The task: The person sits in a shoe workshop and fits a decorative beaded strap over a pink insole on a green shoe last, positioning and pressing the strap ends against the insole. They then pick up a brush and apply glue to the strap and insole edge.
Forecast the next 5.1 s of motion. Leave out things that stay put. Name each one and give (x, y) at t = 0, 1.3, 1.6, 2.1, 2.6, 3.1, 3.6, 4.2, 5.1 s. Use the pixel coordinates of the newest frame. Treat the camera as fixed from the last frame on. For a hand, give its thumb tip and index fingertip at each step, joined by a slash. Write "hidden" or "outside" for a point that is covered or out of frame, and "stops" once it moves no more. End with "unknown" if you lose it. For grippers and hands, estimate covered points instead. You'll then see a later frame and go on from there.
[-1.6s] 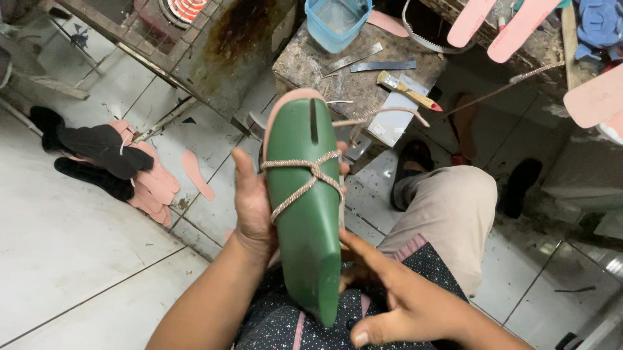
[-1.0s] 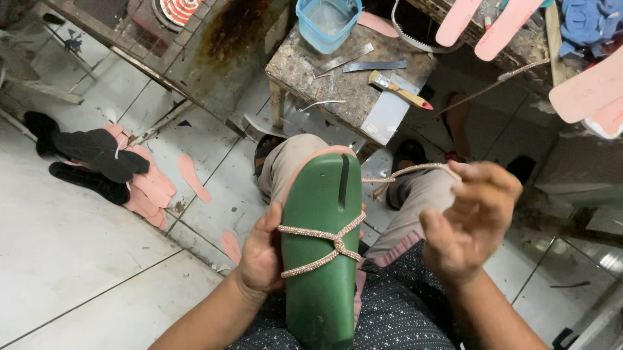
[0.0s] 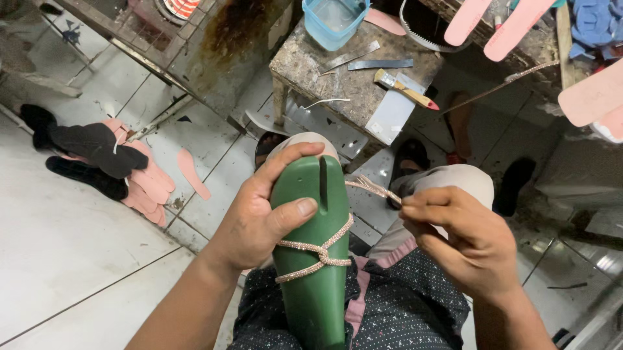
green shoe last with pink insole: (311, 248) (342, 238) (343, 211) (359, 243) (364, 253) (366, 252) (367, 252) (366, 262) (308, 194)
beaded strap: (370, 186) (369, 200) (370, 181) (339, 271) (355, 288) (360, 289) (358, 289) (345, 291) (310, 154)
left hand: (310, 206)/(321, 147) (302, 186)/(321, 174) (296, 160)/(310, 156) (331, 276)/(331, 256) (351, 288)/(352, 272) (361, 281)/(354, 270) (365, 277)/(354, 265) (357, 268)/(367, 237) (328, 227)/(276, 173)
right hand: (417, 232)/(409, 209) (384, 198)/(382, 132) (380, 181)/(394, 104) (393, 298)/(392, 270) (402, 312)/(405, 289) (403, 306)/(404, 285) (400, 306)/(404, 288) (394, 312)/(388, 294) (338, 169)/(332, 148)

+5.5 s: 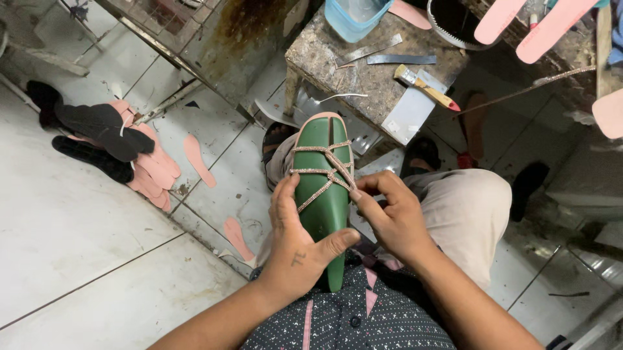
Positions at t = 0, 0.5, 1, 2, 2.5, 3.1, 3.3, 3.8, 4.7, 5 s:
green shoe last with pink insole: (324, 194) (323, 197) (322, 197) (282, 201) (273, 198) stops
beaded strap: (329, 154) (326, 153) (325, 156) (279, 168) (267, 172) stops
left hand: (348, 231)/(291, 175) (329, 185)/(337, 183) (274, 175)/(283, 183) (277, 190)/(290, 174) (268, 186)/(283, 175) (264, 186)/(282, 177) (266, 186)/(283, 179) (271, 187)/(286, 177) (268, 187)/(284, 180) (267, 187)/(283, 182)
right hand: (356, 196)/(357, 189) (342, 181)/(330, 175) (374, 173)/(371, 179) (323, 196)/(316, 198) (315, 190)/(315, 179) (304, 199)/(316, 188) (309, 200)/(319, 188) (313, 197)/(327, 191) (308, 200)/(320, 193) (304, 200)/(302, 195)

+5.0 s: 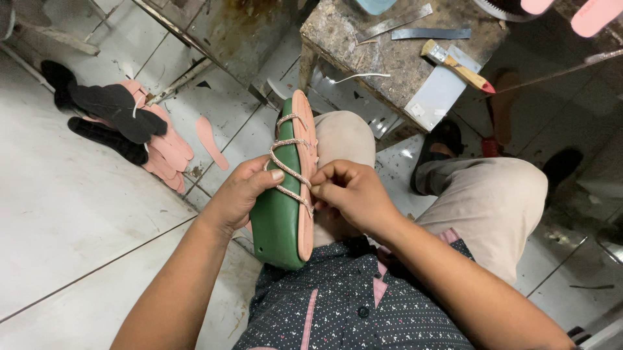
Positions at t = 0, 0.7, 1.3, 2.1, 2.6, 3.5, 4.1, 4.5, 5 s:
green shoe last with pink insole: (285, 185) (339, 182) (356, 185) (425, 188) (406, 186) (402, 189) (400, 189) (395, 196) (394, 197)
beaded strap: (278, 159) (341, 140) (366, 148) (429, 207) (402, 196) (422, 198) (417, 197) (416, 215) (411, 217)
left hand: (278, 173)/(295, 168) (314, 173)/(319, 148) (319, 176)/(320, 178) (424, 199)/(420, 183) (416, 212)/(402, 158) (432, 221)/(403, 167) (429, 221)/(402, 166) (422, 235)/(399, 182) (417, 235)/(396, 184)
right hand: (317, 188)/(315, 182) (341, 239)/(357, 181) (380, 246)/(376, 182) (436, 229)/(450, 204) (417, 215)/(419, 200) (421, 176)/(416, 177) (418, 175)/(413, 179) (425, 205)/(414, 201) (413, 206)/(408, 200)

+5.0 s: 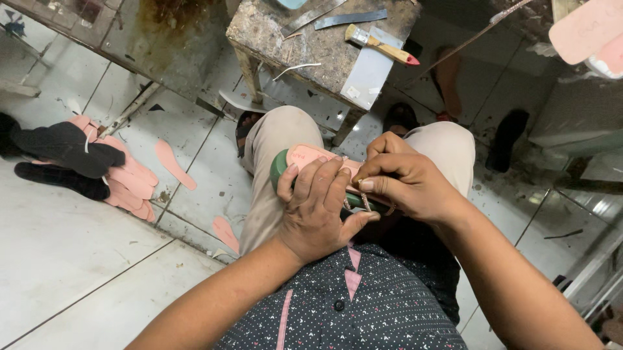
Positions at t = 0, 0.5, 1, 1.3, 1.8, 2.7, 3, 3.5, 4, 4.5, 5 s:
green shoe last with pink insole: (347, 183) (352, 185) (352, 199) (351, 201) (357, 194) (344, 193) (330, 173) (346, 201) (338, 196) (341, 194) (336, 211)
beaded strap: (365, 198) (358, 199) (360, 199) (360, 199) (357, 185) (319, 162) (312, 144) (343, 168) (330, 159) (350, 172) (356, 193)
left hand: (375, 215)/(345, 169) (362, 222)/(344, 182) (357, 227)/(346, 197) (351, 238)/(333, 178) (318, 224)/(321, 172) (258, 134)/(286, 111) (262, 122)/(282, 102) (322, 144)/(334, 113) (299, 133)/(312, 111) (283, 155)/(286, 129) (310, 188)/(315, 158)
right hand: (365, 188)/(360, 183) (361, 202)/(360, 194) (354, 216)/(366, 171) (366, 207)/(366, 175) (396, 189)/(423, 145) (387, 264)/(391, 200) (358, 243)/(368, 181) (371, 210)/(368, 179) (371, 222)/(361, 176) (392, 200)/(369, 201) (371, 224)/(372, 189)

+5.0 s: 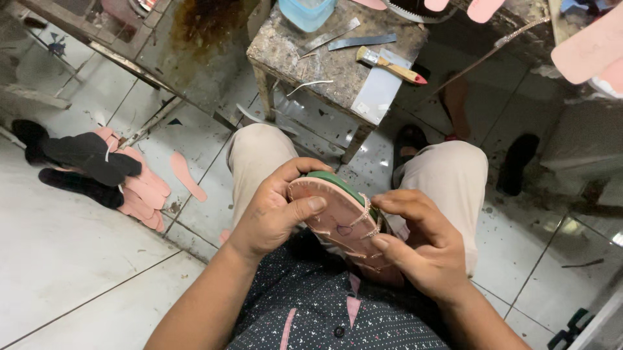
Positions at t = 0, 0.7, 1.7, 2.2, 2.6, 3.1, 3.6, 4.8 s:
green shoe last with pink insole: (346, 226) (331, 216) (328, 214) (336, 206) (331, 202) (335, 201) (349, 195) (347, 187)
beaded strap: (366, 209) (341, 201) (340, 195) (347, 187) (340, 182) (332, 191) (337, 184) (387, 183)
left hand: (321, 202)/(327, 173) (296, 180)/(300, 161) (297, 170)/(303, 159) (313, 160)/(316, 153) (303, 158)/(307, 152) (300, 175)/(308, 151) (342, 180)/(319, 131) (381, 195)/(385, 157)
right hand: (381, 241)/(382, 206) (360, 189)/(343, 185) (357, 215)/(353, 186) (348, 223)/(358, 180) (352, 229)/(352, 186) (354, 242)/(352, 198) (354, 209)/(352, 189) (389, 200)/(391, 206)

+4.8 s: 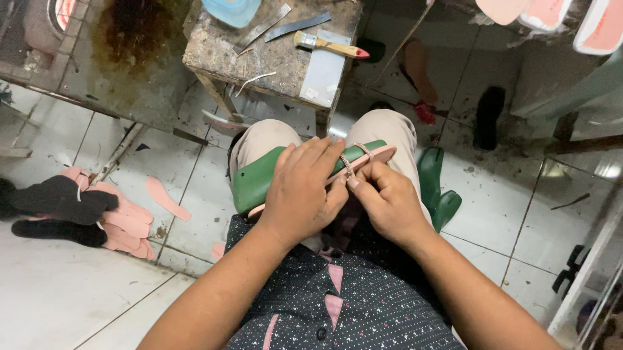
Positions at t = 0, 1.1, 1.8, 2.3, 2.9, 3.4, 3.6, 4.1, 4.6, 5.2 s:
green shoe last with pink insole: (310, 177) (311, 174) (312, 176) (309, 176) (305, 172) (300, 168) (301, 163) (320, 150) (330, 155) (304, 134)
beaded strap: (349, 165) (348, 164) (348, 163) (352, 166) (335, 152) (320, 164) (320, 158) (343, 129) (354, 136) (312, 147)
left hand: (343, 179)/(339, 140) (353, 175)/(342, 149) (354, 179)/(339, 148) (351, 180)/(344, 150) (298, 207)/(274, 154) (299, 204)/(279, 153) (299, 198)/(279, 148) (299, 163)/(294, 130) (324, 186)/(292, 152) (263, 146)/(278, 127)
right hand: (355, 182)/(360, 187) (357, 181)/(357, 124) (369, 191)/(351, 141) (362, 181)/(359, 155) (360, 165)/(353, 129) (317, 194)/(321, 136) (320, 190)/(319, 134) (370, 146)/(368, 106) (358, 187)/(366, 115) (312, 211)/(300, 171)

